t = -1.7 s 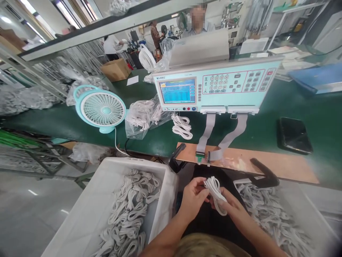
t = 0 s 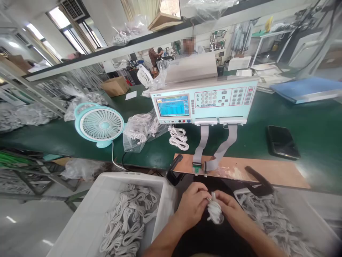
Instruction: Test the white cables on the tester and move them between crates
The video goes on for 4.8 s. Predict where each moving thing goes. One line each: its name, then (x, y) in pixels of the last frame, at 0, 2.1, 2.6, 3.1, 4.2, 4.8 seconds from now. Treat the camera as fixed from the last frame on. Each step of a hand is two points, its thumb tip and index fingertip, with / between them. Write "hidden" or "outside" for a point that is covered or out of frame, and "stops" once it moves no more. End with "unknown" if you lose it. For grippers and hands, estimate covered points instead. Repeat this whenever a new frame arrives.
coiled white cable: (215, 211) hidden (220, 193) (210, 192) (249, 212) hidden
coiled white cable: hidden hidden hidden (108, 236) (206, 235) (223, 222)
coiled white cable: hidden hidden hidden (107, 244) (197, 215) (196, 213)
left hand: (208, 199)/(212, 199) outside/(125, 246) (130, 254)/(134, 248) (95, 237)/(96, 229) (201, 210)/(199, 191) (207, 210)/(205, 203)

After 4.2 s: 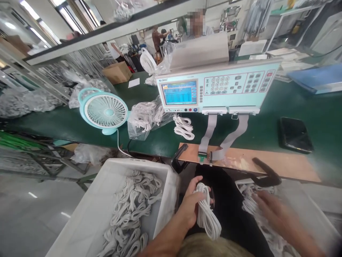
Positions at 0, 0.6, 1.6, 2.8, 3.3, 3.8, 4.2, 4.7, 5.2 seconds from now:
coiled white cable: (209, 218) (227, 208) (211, 185) (208, 182) (207, 181) (207, 179) (210, 187) hidden hidden
coiled white cable: (201, 200) (200, 199) (201, 198) (197, 192) hidden hidden hidden (218, 205) (216, 197)
left hand: (206, 196)/(203, 179) (211, 196)/(209, 190) (206, 175)/(205, 175) (202, 166)/(206, 169) (203, 164)/(202, 173) (204, 162)/(200, 172) (208, 167)/(209, 176) (210, 172)/(216, 183) (219, 189)/(214, 193)
right hand: (251, 198)/(253, 197) (229, 206)/(222, 206) (211, 171)/(212, 177) (209, 167)/(209, 171) (209, 168)/(207, 170) (208, 168)/(208, 171) (208, 174)/(210, 179) (233, 204)/(231, 203) (222, 195)/(218, 198)

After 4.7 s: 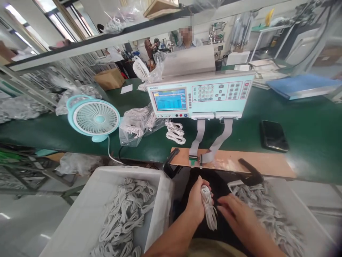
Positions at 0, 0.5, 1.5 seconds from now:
coiled white cable: (208, 207) (207, 200) (201, 186)
left hand: (200, 175)/(207, 186) (209, 191)/(205, 196) (194, 183)/(198, 179)
right hand: (222, 205)/(221, 204) (212, 197)/(209, 200) (201, 173)/(201, 178)

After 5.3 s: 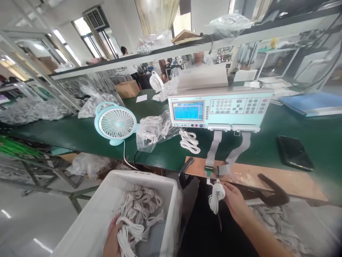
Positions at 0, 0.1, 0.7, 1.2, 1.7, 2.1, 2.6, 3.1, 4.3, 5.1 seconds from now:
coiled white cable: (133, 230) (138, 222) (208, 206) (235, 235) (239, 222) (240, 234) (227, 233) (224, 201) (221, 197) (221, 197)
coiled white cable: (125, 241) (128, 234) (204, 221) (218, 243) (216, 244) (215, 245) (212, 246) (210, 224) (211, 212) hidden
left hand: (129, 216)/(126, 215) (135, 208)/(132, 204) (213, 181)/(210, 188) (229, 200)/(224, 204) (238, 239)/(250, 237) (239, 237)/(243, 241) (223, 207)/(218, 210) (218, 191)/(216, 193) (210, 182)/(213, 190) unknown
right hand: (218, 182)/(215, 184) (219, 182)/(216, 184) (218, 183)/(218, 190) (266, 221)/(267, 215) (239, 215)/(234, 218) (234, 217)/(229, 209) (234, 229)/(222, 227) (220, 186)/(219, 192) (218, 182)/(215, 184) (219, 183)/(215, 183)

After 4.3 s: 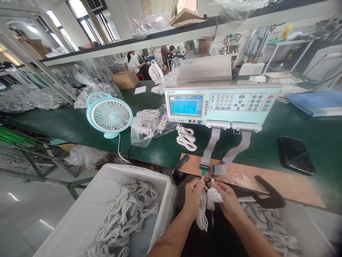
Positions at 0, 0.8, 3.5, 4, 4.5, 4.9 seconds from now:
coiled white cable: (213, 198) (214, 198) hidden hidden (133, 148) (142, 132)

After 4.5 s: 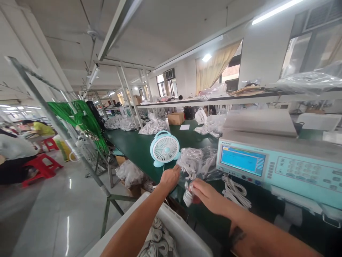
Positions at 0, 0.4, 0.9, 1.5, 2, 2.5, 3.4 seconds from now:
coiled white cable: (189, 195) (189, 173) hidden hidden hidden hidden hidden
coiled white cable: hidden hidden (180, 203) outside outside outside outside
left hand: (178, 173)/(180, 169) (178, 172)/(182, 169) (183, 174)/(185, 171) outside outside outside outside
right hand: (194, 189)/(194, 198) (189, 171)/(189, 170) unknown

